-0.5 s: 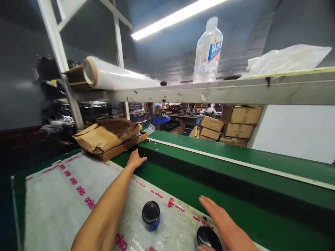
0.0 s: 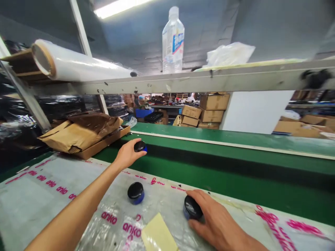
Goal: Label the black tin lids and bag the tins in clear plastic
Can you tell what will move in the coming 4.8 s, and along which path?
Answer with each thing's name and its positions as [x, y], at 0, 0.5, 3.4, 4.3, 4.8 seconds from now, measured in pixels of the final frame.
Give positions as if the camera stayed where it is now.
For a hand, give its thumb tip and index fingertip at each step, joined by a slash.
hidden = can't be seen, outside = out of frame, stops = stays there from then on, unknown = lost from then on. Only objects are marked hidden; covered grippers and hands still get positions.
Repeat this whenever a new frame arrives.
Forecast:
blue tin with black lid: [140, 147] [210, 219] [223, 219] [243, 231] [243, 231]
blue tin with black lid: [193, 208] [264, 242] [276, 241] stops
left hand: [144, 152]/[140, 140] [213, 233]/[212, 203] [231, 226]/[220, 203] outside outside
right hand: [197, 220]/[186, 193] outside/[253, 219] outside outside outside

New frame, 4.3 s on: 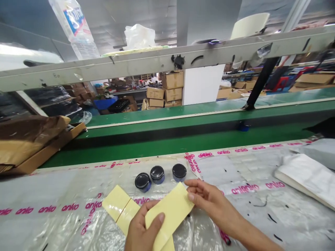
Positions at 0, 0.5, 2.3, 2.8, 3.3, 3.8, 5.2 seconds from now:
yellow sticker sheet: [170, 211] [175, 214] [171, 215] [178, 220] [183, 217] [186, 219] [189, 230]
left hand: [164, 211]/[160, 206] [178, 201]/[174, 191] [159, 210]/[145, 192] [174, 203]/[172, 214] [177, 192]/[180, 206] [178, 197]/[177, 220] [186, 206]/[185, 212]
right hand: [190, 191]/[185, 183] [182, 197]/[180, 189] [181, 204]/[172, 205] [177, 205]/[179, 209] [183, 198]/[186, 213] [181, 202]/[183, 208] [192, 212]/[189, 207]

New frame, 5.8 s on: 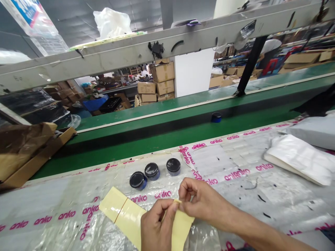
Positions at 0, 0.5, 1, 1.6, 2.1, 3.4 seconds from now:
yellow sticker sheet: [181, 226] [178, 226] [179, 227] [185, 229] [183, 228] [182, 234]
left hand: [177, 202]/[176, 209] [173, 201]/[173, 208] [175, 203]/[175, 210] [176, 205]/[178, 221] [176, 203]/[177, 213] [182, 209]/[181, 218]
right hand: [182, 207]/[182, 199] [178, 208]/[177, 208] [178, 207]/[176, 207] [181, 208]/[176, 205] [179, 204]/[177, 204] [185, 205]/[181, 208]

